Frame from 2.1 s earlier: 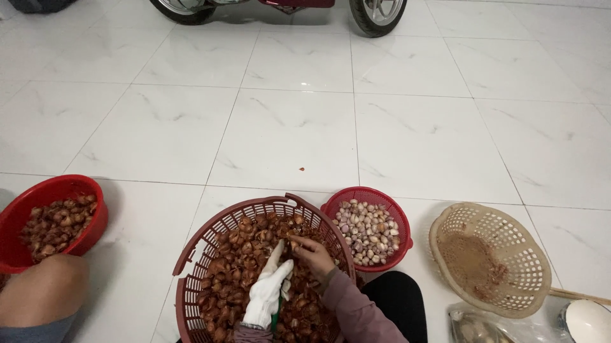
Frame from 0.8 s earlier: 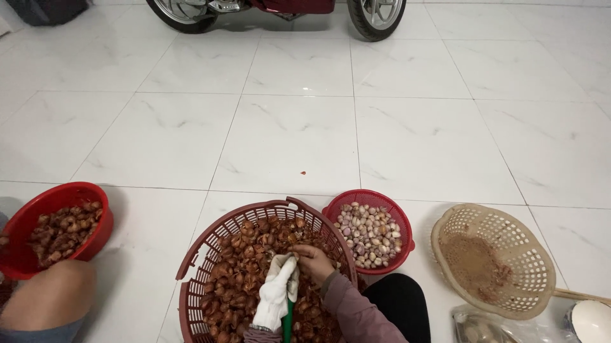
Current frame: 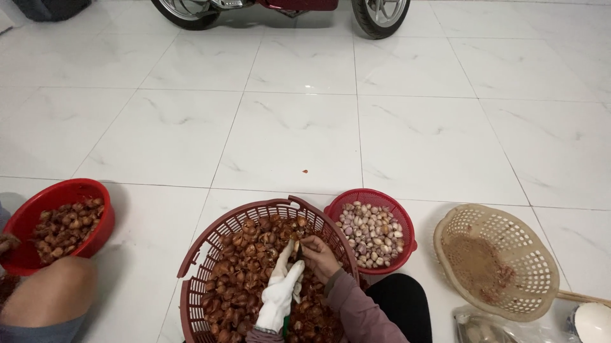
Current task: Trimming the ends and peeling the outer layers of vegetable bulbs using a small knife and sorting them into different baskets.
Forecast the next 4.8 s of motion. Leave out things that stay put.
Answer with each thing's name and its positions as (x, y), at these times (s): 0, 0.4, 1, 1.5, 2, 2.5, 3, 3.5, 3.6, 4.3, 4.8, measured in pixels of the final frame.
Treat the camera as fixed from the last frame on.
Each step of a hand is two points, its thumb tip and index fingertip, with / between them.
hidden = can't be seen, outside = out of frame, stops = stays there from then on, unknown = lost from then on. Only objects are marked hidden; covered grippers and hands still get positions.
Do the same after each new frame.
green-handled small knife: (291, 291) (278, 295) (281, 295) (289, 291) (289, 283) (285, 294) (288, 286) (287, 288) (287, 287) (286, 297) (277, 300)
left hand: (301, 264)/(291, 241) (284, 257)/(274, 240) (285, 258)/(276, 240) (294, 262)/(291, 242) (298, 265)/(290, 245) (295, 267)/(291, 244) (300, 263)/(292, 251) (299, 267)/(292, 243) (297, 266)/(293, 245) (286, 260)/(281, 245) (268, 256)/(264, 243)
right hand: (303, 250)/(302, 241) (301, 252)/(299, 244) (301, 251)/(296, 241) (303, 249)/(304, 239) (302, 248)/(300, 242) (303, 249)/(296, 242) (300, 254)/(295, 250) (301, 253)/(298, 242) (301, 253)/(298, 243) (300, 256)/(294, 242) (322, 241)/(318, 219)

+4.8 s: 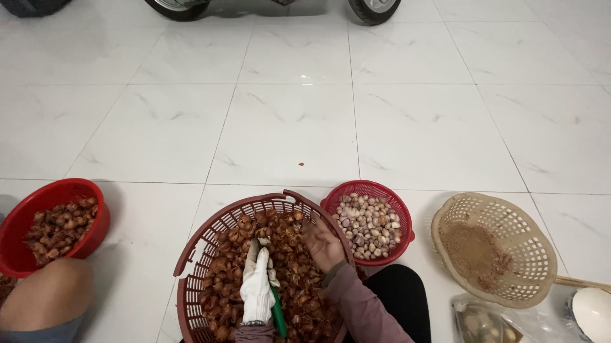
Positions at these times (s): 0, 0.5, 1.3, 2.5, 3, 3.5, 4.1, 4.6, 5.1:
green-handled small knife: (273, 294) (268, 292) (279, 290) (284, 284) (284, 293) (279, 292) (283, 290) stops
shallot bulb: hidden hidden (296, 245) (290, 239) (285, 247) (284, 249) (291, 242) stops
left hand: (263, 251)/(259, 238) (254, 251)/(240, 243) (287, 255)/(281, 242) (294, 257)/(283, 238) (271, 252)/(281, 248) (272, 251)/(272, 238) (290, 261)/(285, 240) (284, 257)/(281, 239) (290, 263)/(285, 237)
right hand: (317, 235)/(312, 212) (279, 281)/(278, 279) (291, 253)/(296, 231) (294, 244)/(293, 238) (292, 249)/(290, 241) (288, 251)/(282, 242) (293, 247)/(290, 237) stops

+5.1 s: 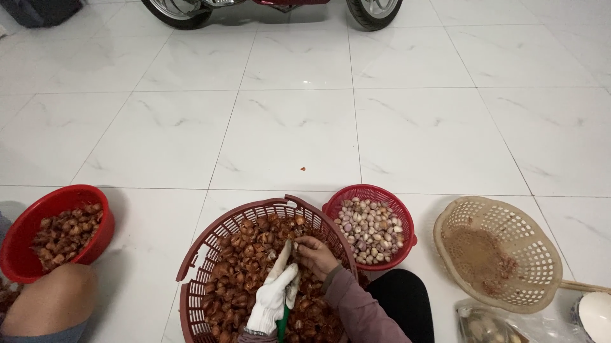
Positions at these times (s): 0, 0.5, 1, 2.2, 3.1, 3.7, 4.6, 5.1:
left hand: (293, 267)/(288, 241) (284, 261)/(281, 241) (286, 261)/(284, 243) (285, 266)/(286, 246) (285, 270)/(287, 248) (281, 263)/(276, 246) (289, 266)/(281, 242) (276, 264)/(275, 245)

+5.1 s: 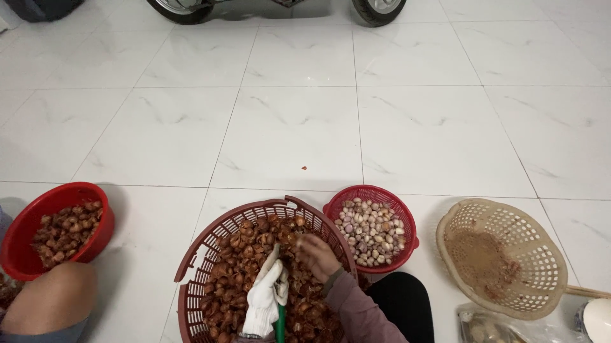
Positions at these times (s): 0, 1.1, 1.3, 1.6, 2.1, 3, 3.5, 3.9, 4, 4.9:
green-handled small knife: (281, 304) (265, 289) (266, 289) (279, 298) (284, 302) (285, 302) (286, 300) (288, 299) (287, 296) (280, 293)
shallot bulb: hidden hidden hidden (290, 244) (287, 257) (289, 240) (291, 246) stops
left hand: (276, 265)/(275, 246) (251, 264)/(248, 249) (256, 263)/(248, 247) (278, 265)/(273, 237) (285, 265)/(284, 248) (288, 267)/(286, 251) (290, 265)/(282, 247) (291, 263)/(285, 248) (293, 262)/(287, 251) (278, 263)/(256, 243)
right hand: (302, 244)/(298, 233) (283, 267)/(278, 259) (291, 268)/(278, 252) (293, 254)/(294, 231) (293, 252)/(289, 252) (304, 245)/(297, 244) (298, 249)/(294, 239) (296, 252)/(294, 247) (295, 254)/(295, 249) (299, 247)/(293, 239)

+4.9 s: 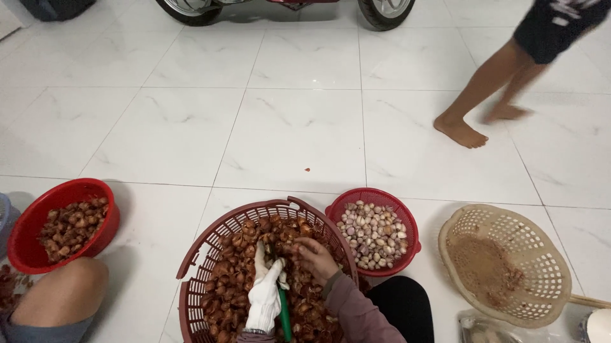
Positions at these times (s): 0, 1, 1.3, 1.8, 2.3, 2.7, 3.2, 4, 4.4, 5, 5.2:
left hand: (280, 264)/(259, 243) (270, 258)/(277, 256) (279, 258)/(281, 259) (294, 267)/(283, 245) (282, 258)/(283, 254) (298, 266)/(289, 246) (278, 261)/(277, 246) (292, 266)/(291, 243) (296, 270)/(289, 243) (290, 267)/(293, 245) (283, 261)/(283, 243)
right hand: (300, 248)/(295, 240) (292, 258)/(282, 249) (291, 263)/(283, 249) (297, 252)/(296, 242) (292, 262)/(291, 254) (299, 253)/(297, 245) (297, 252)/(296, 242) (302, 248)/(296, 240) (302, 249)/(297, 241) (302, 249)/(301, 245) (304, 249)/(296, 239)

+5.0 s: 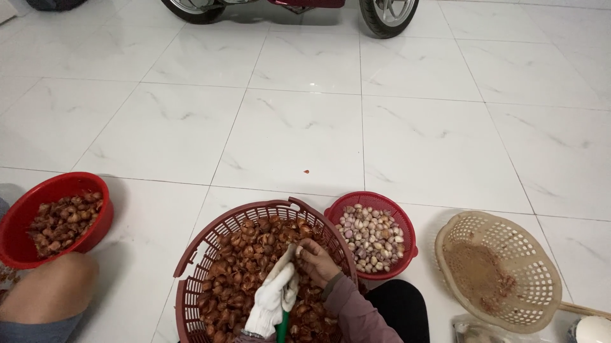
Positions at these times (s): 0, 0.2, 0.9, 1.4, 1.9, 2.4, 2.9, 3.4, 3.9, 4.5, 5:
green-handled small knife: (286, 303) (284, 301) (287, 302) (288, 304) (280, 301) (278, 302) (275, 301) (273, 298) (278, 301) (282, 305) (288, 304)
left hand: (290, 268)/(292, 246) (283, 262)/(282, 244) (290, 265)/(288, 243) (294, 270)/(293, 246) (278, 261)/(274, 242) (280, 262)/(280, 244) (263, 259)/(261, 247) (260, 260)/(251, 244) (273, 262)/(264, 243) (288, 269)/(286, 244) (292, 267)/(286, 245)
right hand: (301, 250)/(300, 246) (303, 250)/(295, 240) (300, 253)/(297, 245) (300, 251)/(299, 245) (302, 250)/(293, 239) (300, 250)/(295, 245) (327, 234)/(317, 230) (303, 273)/(299, 261) (310, 274)/(303, 265) (295, 256)/(296, 235) (298, 253)/(301, 249)

